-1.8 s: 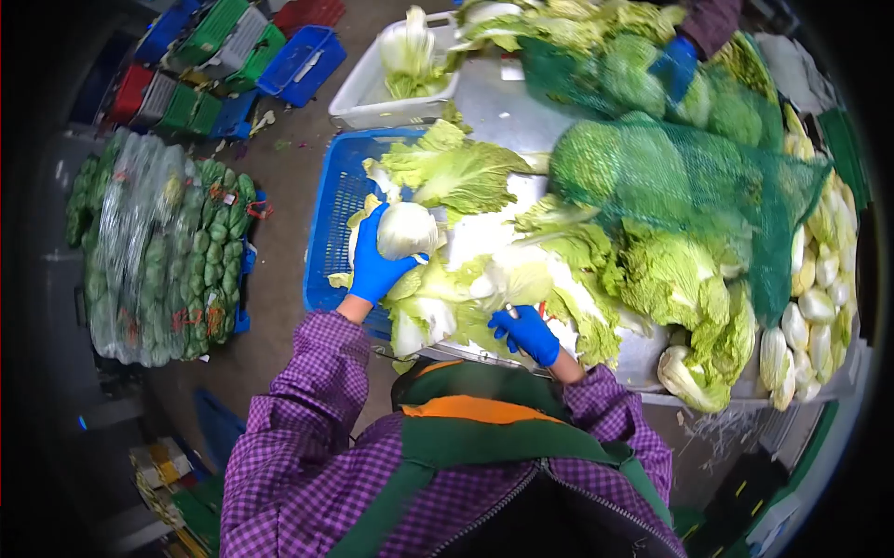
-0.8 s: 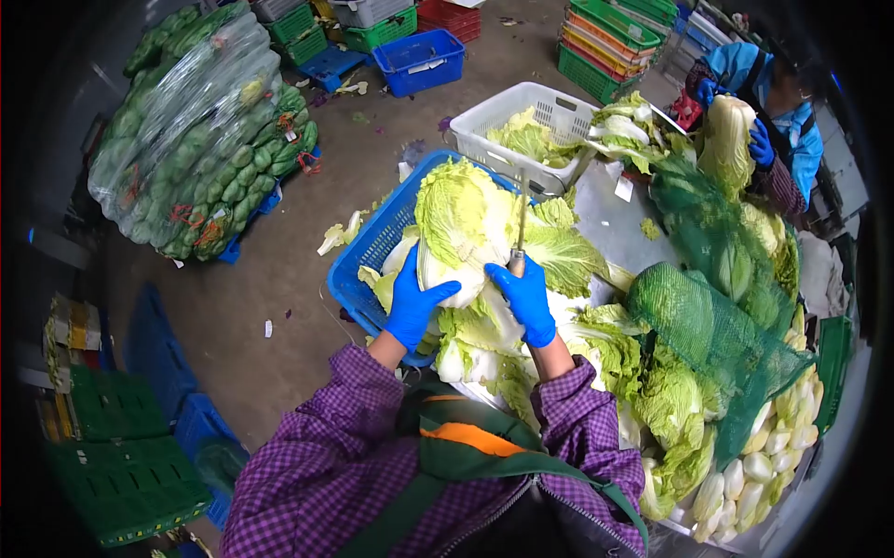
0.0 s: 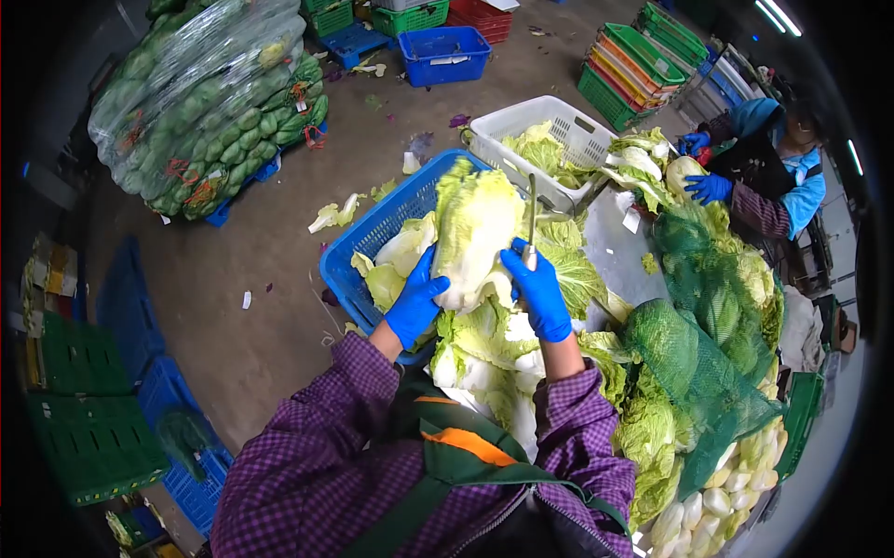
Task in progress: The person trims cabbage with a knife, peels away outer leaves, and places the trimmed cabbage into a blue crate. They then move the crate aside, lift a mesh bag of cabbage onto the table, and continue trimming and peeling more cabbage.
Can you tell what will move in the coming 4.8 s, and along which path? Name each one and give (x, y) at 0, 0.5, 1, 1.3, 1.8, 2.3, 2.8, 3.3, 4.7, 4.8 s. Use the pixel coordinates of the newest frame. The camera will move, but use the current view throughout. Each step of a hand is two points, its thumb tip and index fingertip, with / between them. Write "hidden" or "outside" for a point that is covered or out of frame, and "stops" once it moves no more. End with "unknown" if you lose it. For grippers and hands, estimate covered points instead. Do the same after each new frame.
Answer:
curved knife with wooden handle: (531, 234) (522, 287) (516, 265) (529, 263) (533, 262) (482, 261) (541, 279) (531, 263) (517, 275) (509, 261)
napa cabbage: (475, 234) (426, 206) (460, 230) (461, 227) (443, 214) (410, 201) (425, 217) (494, 229) (440, 216) (445, 217)
left hand: (447, 279)/(447, 244) (395, 238)/(438, 223) (454, 267)/(446, 229) (442, 264)/(451, 232) (448, 243)/(437, 219) (407, 225)/(433, 211) (396, 229)/(444, 210) (491, 283)/(484, 228) (421, 231)/(456, 214) (432, 230)/(463, 217)
right hand: (506, 252)/(509, 248) (502, 286)/(513, 270) (487, 263)/(493, 265) (501, 262)/(505, 264) (508, 263)/(508, 264) (448, 266)/(479, 229) (520, 273)/(524, 265) (497, 293)/(524, 277) (481, 279)/(505, 247) (472, 283)/(495, 252)

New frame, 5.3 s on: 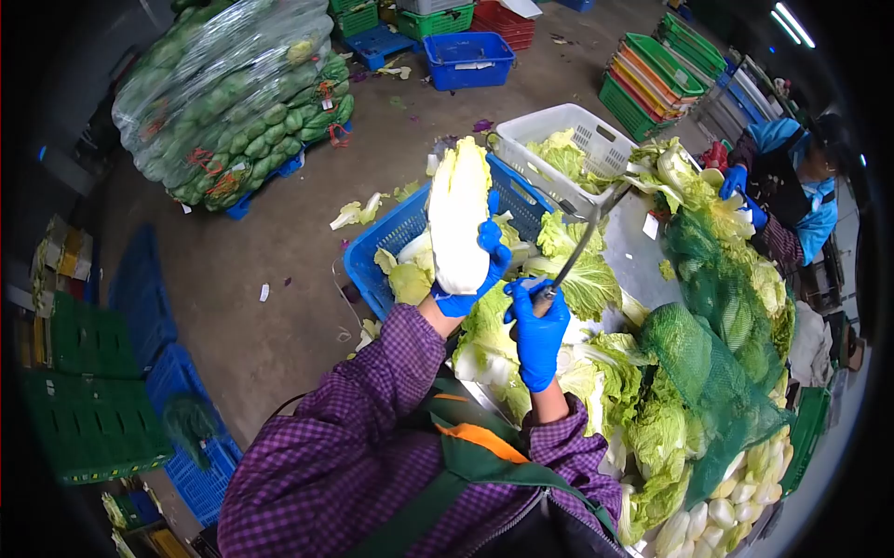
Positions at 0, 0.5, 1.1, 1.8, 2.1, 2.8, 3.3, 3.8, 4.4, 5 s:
curved knife with wooden handle: (570, 262) (618, 314) outside outside outside outside outside outside outside (672, 553)
napa cabbage: (460, 216) (528, 287) outside outside outside outside outside outside outside hidden
left hand: (452, 213)/(488, 198) (526, 285)/(543, 294) (654, 484)/(652, 478) outside outside outside outside outside/(724, 557) outside (625, 530)/(629, 519)
right hand: (519, 287)/(524, 288) (602, 312)/(607, 293) outside outside outside outside outside outside outside (661, 551)/(666, 543)

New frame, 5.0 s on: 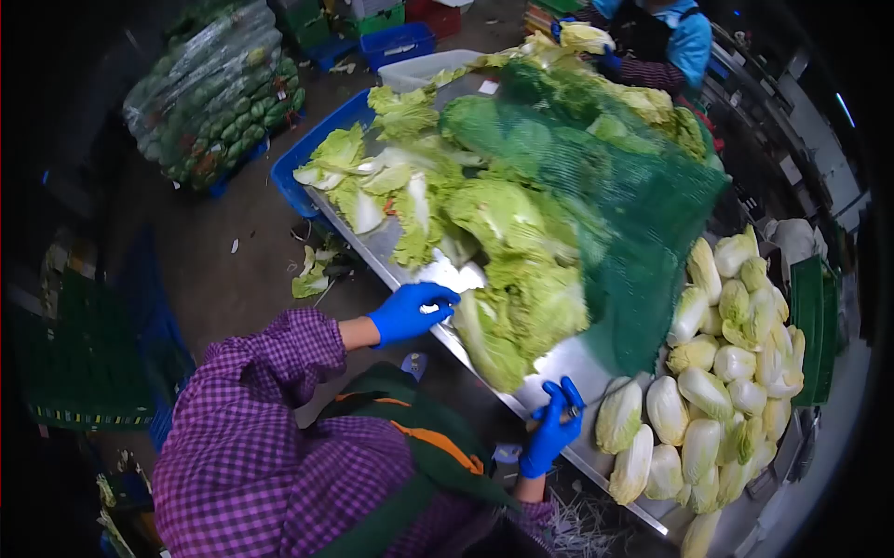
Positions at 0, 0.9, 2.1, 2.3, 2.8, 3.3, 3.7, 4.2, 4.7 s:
curved knife with wooden handle: (587, 405) (503, 217) (367, 173) (361, 165) (365, 164) (368, 149) (371, 100) (391, 91) (396, 89)
napa cabbage: (506, 226) (506, 246) (349, 181) (347, 181) (349, 194) (349, 188) (388, 180) (388, 185) (409, 173)
cut cabbage stem end: hidden hidden hidden hidden hidden (373, 125) (369, 83) (393, 72) (394, 67)
left hand: (450, 315)/(457, 302) (444, 188)/(445, 180) (339, 156)/(360, 119) (342, 156)/(361, 118) (343, 153)/(363, 117) (337, 142)/(349, 107) (344, 93)/(347, 85) (337, 100)/(344, 92) (347, 99)/(356, 83)
right hand: (558, 394)/(566, 381) (478, 212)/(498, 206) (358, 170)/(371, 168) (353, 164)/(360, 166) (359, 168)/(365, 173) (358, 155)/(356, 160) (353, 95)/(378, 99) (366, 90)/(391, 99) (377, 84)/(389, 97)

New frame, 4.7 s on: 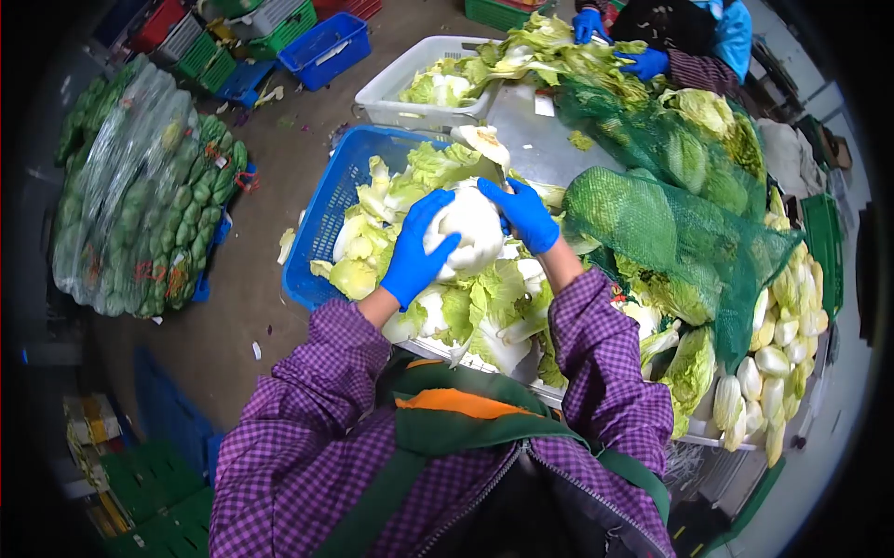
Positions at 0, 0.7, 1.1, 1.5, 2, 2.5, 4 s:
curved knife with wooden handle: (506, 184) (418, 187) (371, 191) (377, 190) (383, 207) (446, 209) (443, 197)
napa cabbage: (465, 230) (385, 246) (305, 191) (333, 198) (343, 227) (364, 229) (344, 224)
left hand: (458, 239)/(455, 199) (361, 254)/(354, 207) (290, 221)/(258, 201) (306, 246)/(326, 232) (328, 255)/(345, 235) (366, 270)/(351, 235) (364, 284)/(335, 231)
right hand: (479, 186)/(485, 192) (493, 259)/(500, 250) (348, 202)/(359, 205) (350, 219)/(368, 202) (368, 248)/(385, 211) (427, 235)/(427, 229) (423, 234)/(435, 212)

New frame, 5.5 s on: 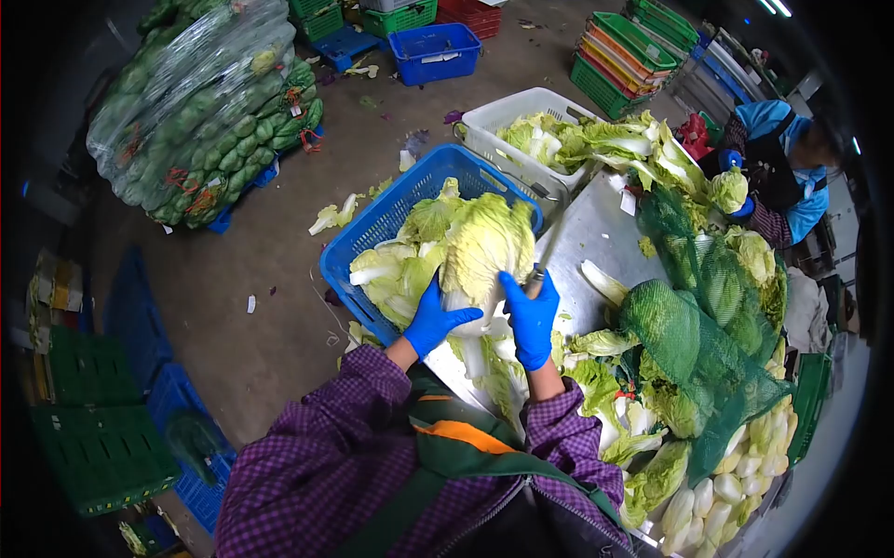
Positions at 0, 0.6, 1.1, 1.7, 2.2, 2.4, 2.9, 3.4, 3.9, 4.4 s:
curved knife with wooden handle: (542, 265) (502, 267) (579, 248) (554, 274) (589, 252) (593, 256) (621, 262) (559, 253) (651, 222) (613, 218)
napa cabbage: (486, 254) (462, 240) (464, 252) (491, 287) (496, 273) (504, 268) (476, 245) (483, 273) (485, 272) (470, 265)
left hand: (476, 311)/(452, 266) (471, 293)/(442, 254) (451, 307)/(430, 250) (461, 334)/(456, 269) (473, 319)/(462, 252) (476, 311)/(470, 246) (456, 296)/(444, 239) (477, 287)/(479, 243) (487, 309)/(473, 248) (473, 302)/(472, 254)
right hand: (510, 274)/(520, 272) (473, 271)/(495, 258) (546, 277)/(551, 260) (534, 277)/(537, 252) (561, 276)/(566, 252) (549, 277)/(563, 249) (596, 277)/(589, 261) (517, 291)/(526, 262) (585, 247)/(585, 240) (565, 230)/(563, 222)

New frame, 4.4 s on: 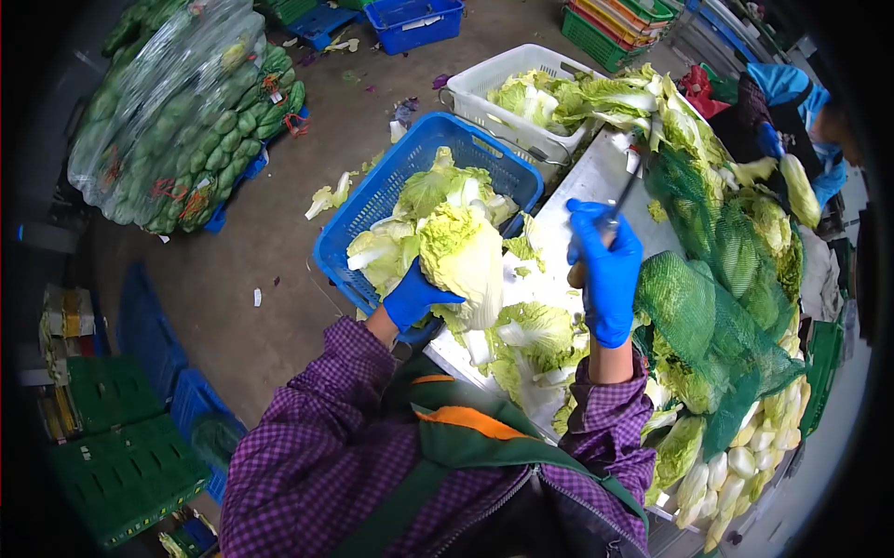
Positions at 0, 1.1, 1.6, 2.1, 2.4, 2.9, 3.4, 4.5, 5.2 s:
curved knife with wooden handle: (622, 202) (633, 374) (684, 527) outside (682, 540) (677, 509) (674, 502) (535, 348) (543, 328)
napa cabbage: (461, 258) (605, 313) (654, 515) (698, 554) (702, 531) stops
napa cabbage: (679, 449) (679, 449) (679, 449) (679, 449) (679, 449) (675, 450) (629, 446) (517, 324) (506, 315)
left hand: (468, 297)/(464, 241) (587, 299)/(599, 288) (680, 511)/(667, 509) (679, 523)/(674, 517) (662, 494)/(659, 487) (693, 440)/(680, 433) (648, 453)/(646, 431) (506, 348)/(530, 295) (495, 340)/(507, 282)
right hand: (564, 219)/(562, 208) (621, 392)/(616, 359) (664, 543)/(668, 522) outside (700, 540)/(697, 535) (698, 496)/(700, 487) (672, 491)/(690, 483) (531, 367)/(533, 367) (533, 345)/(529, 353)

